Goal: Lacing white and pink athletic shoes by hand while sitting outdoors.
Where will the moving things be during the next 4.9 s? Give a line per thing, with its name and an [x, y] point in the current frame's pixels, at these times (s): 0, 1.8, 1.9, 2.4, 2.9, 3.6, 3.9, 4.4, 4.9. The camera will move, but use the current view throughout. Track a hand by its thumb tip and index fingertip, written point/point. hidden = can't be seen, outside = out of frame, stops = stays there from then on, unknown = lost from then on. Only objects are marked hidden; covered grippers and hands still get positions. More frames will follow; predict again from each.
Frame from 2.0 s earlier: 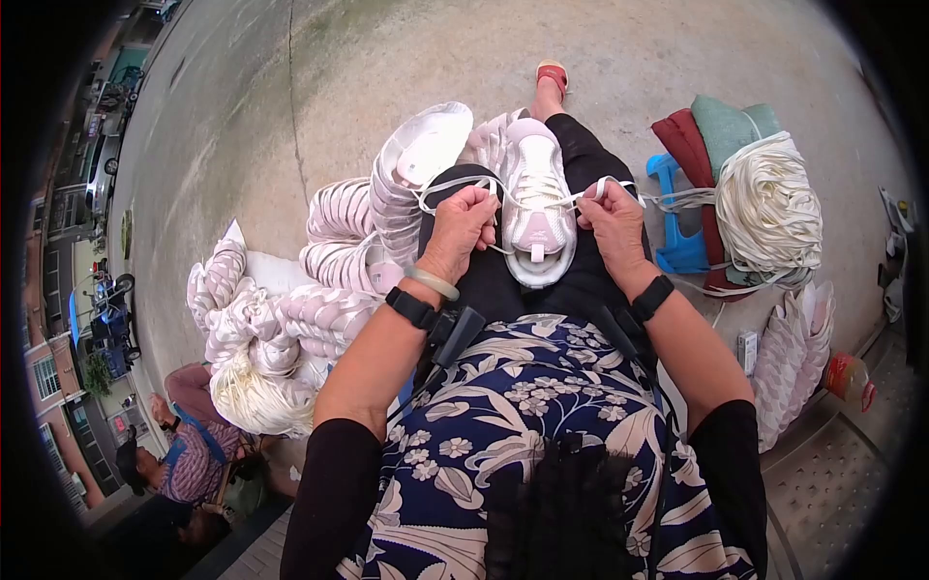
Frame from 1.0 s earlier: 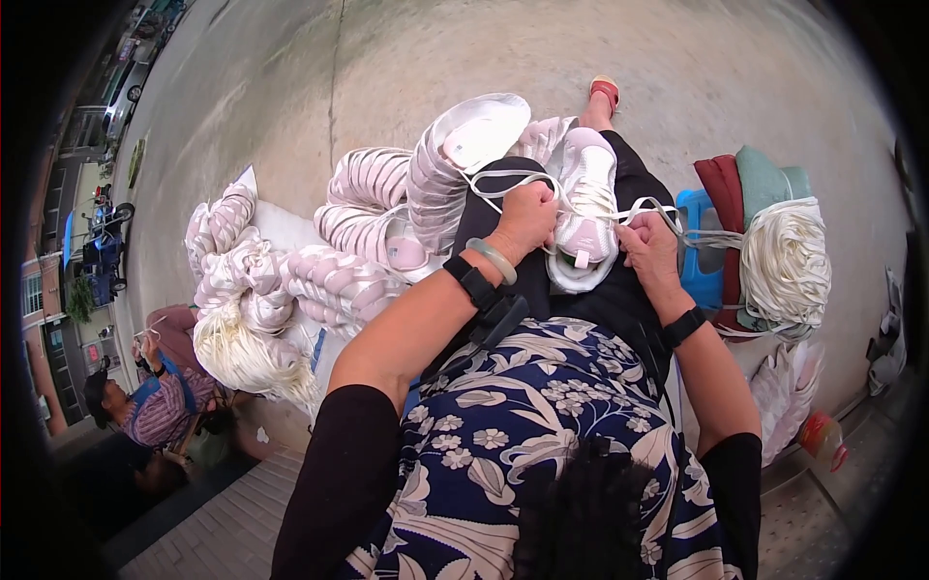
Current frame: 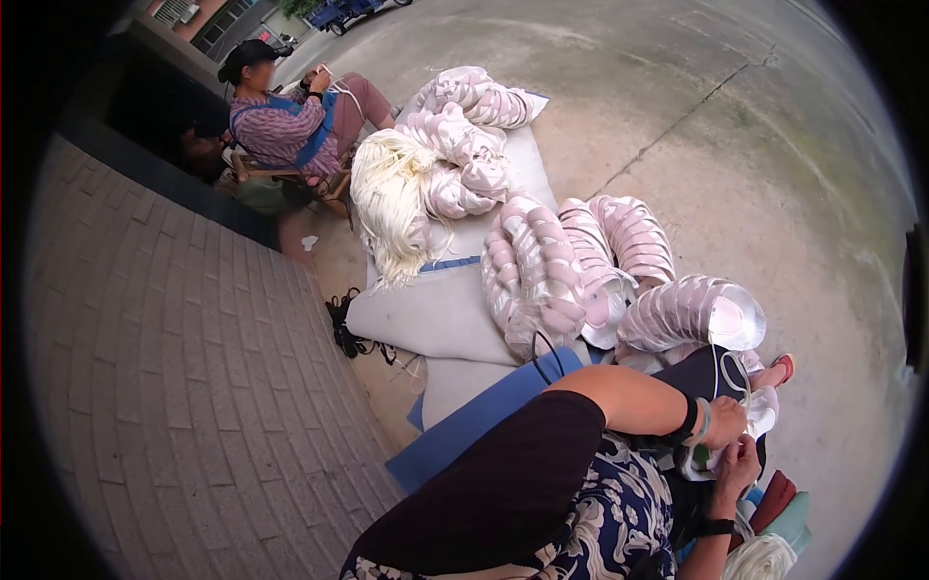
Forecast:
white and pink athletic shoe: [756, 413] [747, 424] [737, 435] [731, 435] [732, 437] [729, 436] [732, 435] [736, 438] [734, 430]
white flat shoelace: [753, 416] [748, 428] [735, 448] [729, 444] [733, 444] [731, 443] [733, 441] stops
left hand: [723, 442]/[727, 430] [726, 431]/[726, 427] [723, 433]/[722, 428] [729, 407]/[735, 398] [729, 415]/[734, 414] [716, 420]/[726, 423] [720, 423]/[727, 423] [733, 438]/[738, 433] [725, 443]/[724, 441]
right hand: [734, 441]/[737, 439] [729, 456]/[733, 461] [717, 510]/[718, 518] [701, 532]/[712, 529] [717, 484]/[719, 482] [708, 494]/[701, 498] [707, 497]/[699, 502] [719, 471]/[729, 473] [718, 458]/[726, 461]

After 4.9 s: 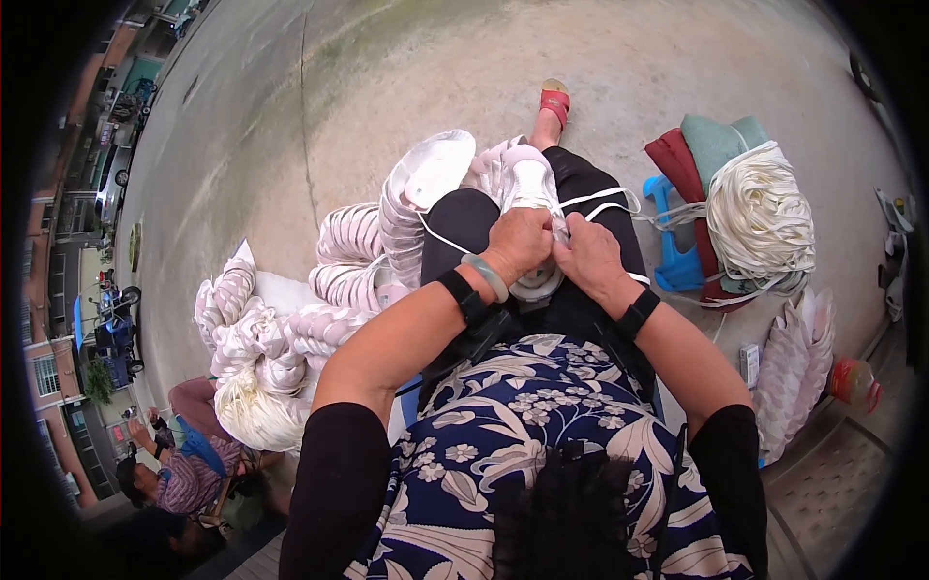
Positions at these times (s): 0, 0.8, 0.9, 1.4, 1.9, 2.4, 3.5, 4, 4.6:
white flat shoelace: [556, 212] [550, 222] [536, 225] [534, 223] [537, 227] [539, 227] [536, 231] [539, 229] [530, 214]
left hand: [544, 229]/[546, 228] [522, 234]/[518, 237] [465, 242]/[463, 247] [439, 248]/[435, 235] [506, 241]/[499, 239] [511, 245]/[502, 247] [433, 248]/[434, 236] [495, 253]/[502, 241] [539, 329]/[531, 327]
right hand: [556, 244]/[570, 232] [567, 246]/[570, 235] [565, 248]/[570, 235] [579, 226]/[581, 203] [574, 235]/[573, 230] [581, 213]/[586, 209] [597, 249]/[601, 241] [600, 253]/[601, 248] [549, 243]/[550, 235]

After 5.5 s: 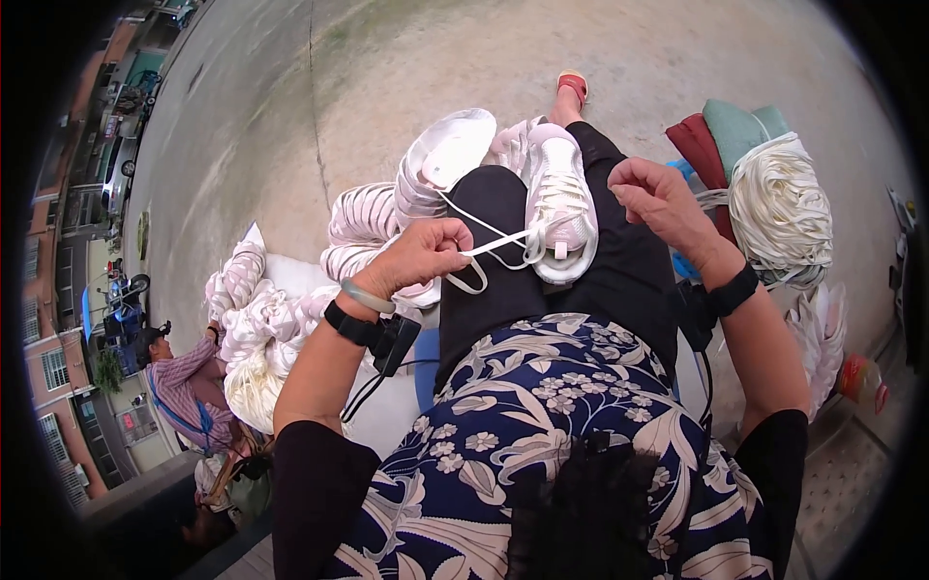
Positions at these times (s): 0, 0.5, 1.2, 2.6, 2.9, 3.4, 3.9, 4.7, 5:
white flat shoelace: [552, 210] [544, 234] [557, 202] [560, 197] [559, 203] stops
left hand: [473, 263]/[471, 258] [502, 317]/[496, 310] [395, 242]/[394, 245] [320, 209]/[322, 208] [339, 240]/[342, 241] [325, 247]/[325, 240] [356, 258]/[350, 258] [516, 230]/[512, 241] [519, 209]/[518, 218]
right hand: [611, 190]/[607, 191] [550, 230]/[555, 211] [709, 207]/[709, 202] [767, 247]/[771, 248] [753, 272]/[759, 275] [760, 272]/[766, 276] [734, 292]/[743, 296] [612, 234]/[616, 242] [598, 212]/[601, 215]

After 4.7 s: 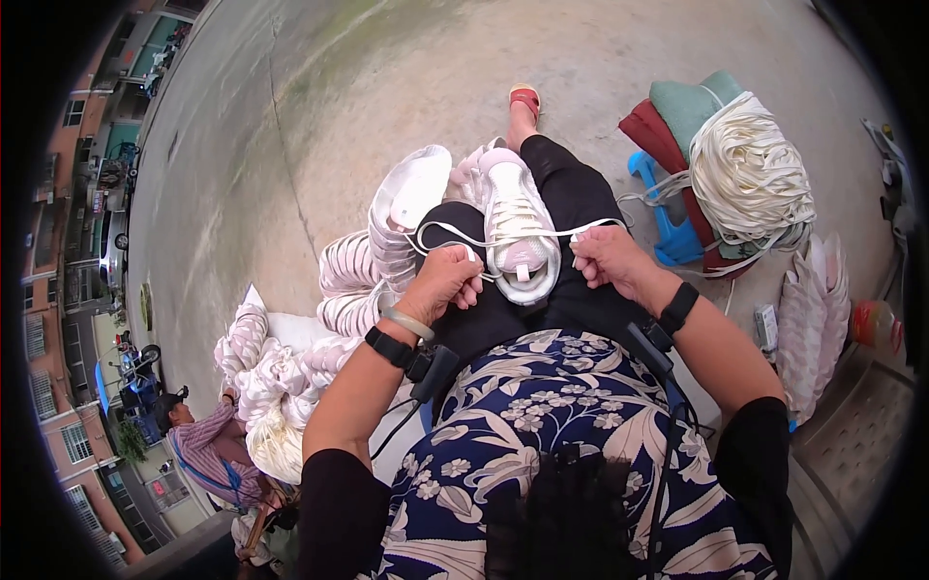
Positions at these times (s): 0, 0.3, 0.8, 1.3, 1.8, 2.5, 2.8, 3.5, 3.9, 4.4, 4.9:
left hand: [480, 260]/[478, 272] [479, 239]/[480, 248] [480, 246]/[482, 247] [477, 238]/[479, 239] [487, 235]/[488, 232] [493, 235]/[496, 229] [490, 232]/[494, 226] [501, 243]/[484, 236] [505, 250]/[497, 248] [501, 244]/[500, 239] [491, 241]/[484, 239]
right hand: [574, 245]/[580, 252] [557, 226]/[560, 229] [557, 231]/[560, 232] [555, 237]/[561, 238] [557, 242]/[570, 240] [571, 237]/[579, 234] [572, 237]/[578, 234] [565, 241]/[574, 237] [517, 250]/[520, 246] [529, 250]/[536, 248] [673, 281]/[677, 276]

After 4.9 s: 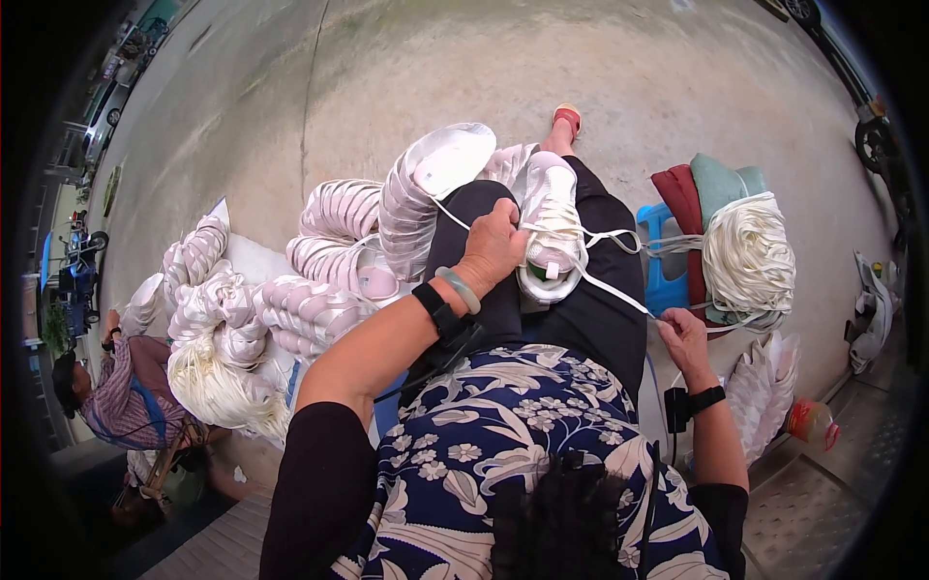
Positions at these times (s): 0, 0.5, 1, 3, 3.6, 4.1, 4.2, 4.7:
left hand: [520, 231]/[514, 227] [526, 225]/[525, 225] [524, 244]/[517, 239] [557, 249]/[555, 243] [439, 245]/[435, 242] [522, 223]/[523, 222] stops
right hand: [663, 324]/[666, 321] [594, 288]/[597, 269] [586, 290]/[587, 276] [573, 257]/[575, 249] [579, 239]/[598, 214] [586, 224]/[581, 225] [581, 233]/[579, 235] [576, 235]/[581, 237]

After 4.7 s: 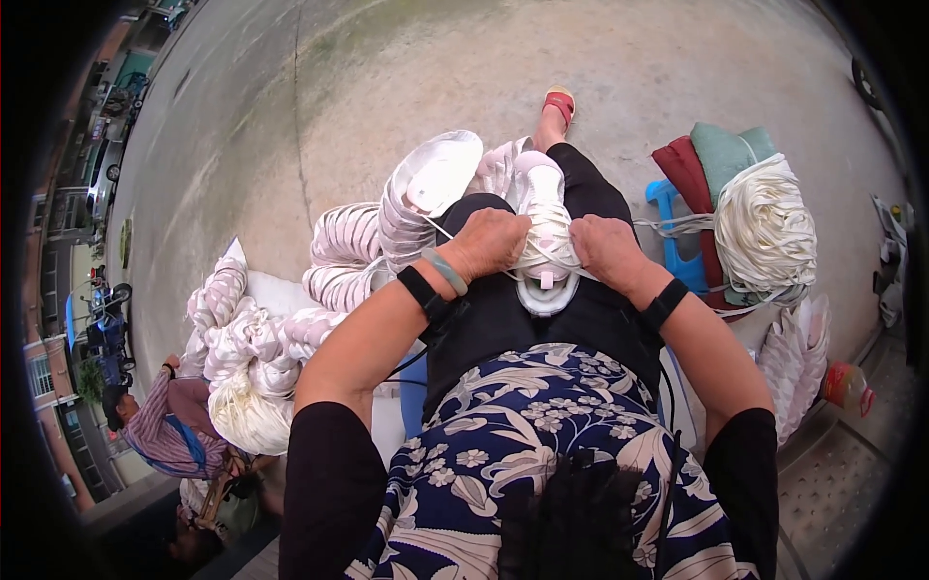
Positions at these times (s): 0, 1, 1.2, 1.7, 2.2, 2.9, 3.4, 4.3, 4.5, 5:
left hand: [521, 237]/[516, 234] [518, 229]/[511, 235] [514, 213]/[508, 213] [515, 244]/[511, 248] [524, 228]/[516, 228] [511, 224]/[510, 226] [501, 218]/[503, 225] [507, 231]/[514, 240] [501, 208]/[505, 218] [500, 224]/[503, 229]
right hand: [574, 237]/[580, 238] [579, 233]/[579, 243] [579, 219]/[584, 225] [578, 245]/[581, 250] [577, 224]/[584, 224] [586, 228]/[592, 235] [592, 221]/[588, 226] [576, 231]/[577, 238] [594, 190]/[598, 197] [570, 231]/[573, 242]

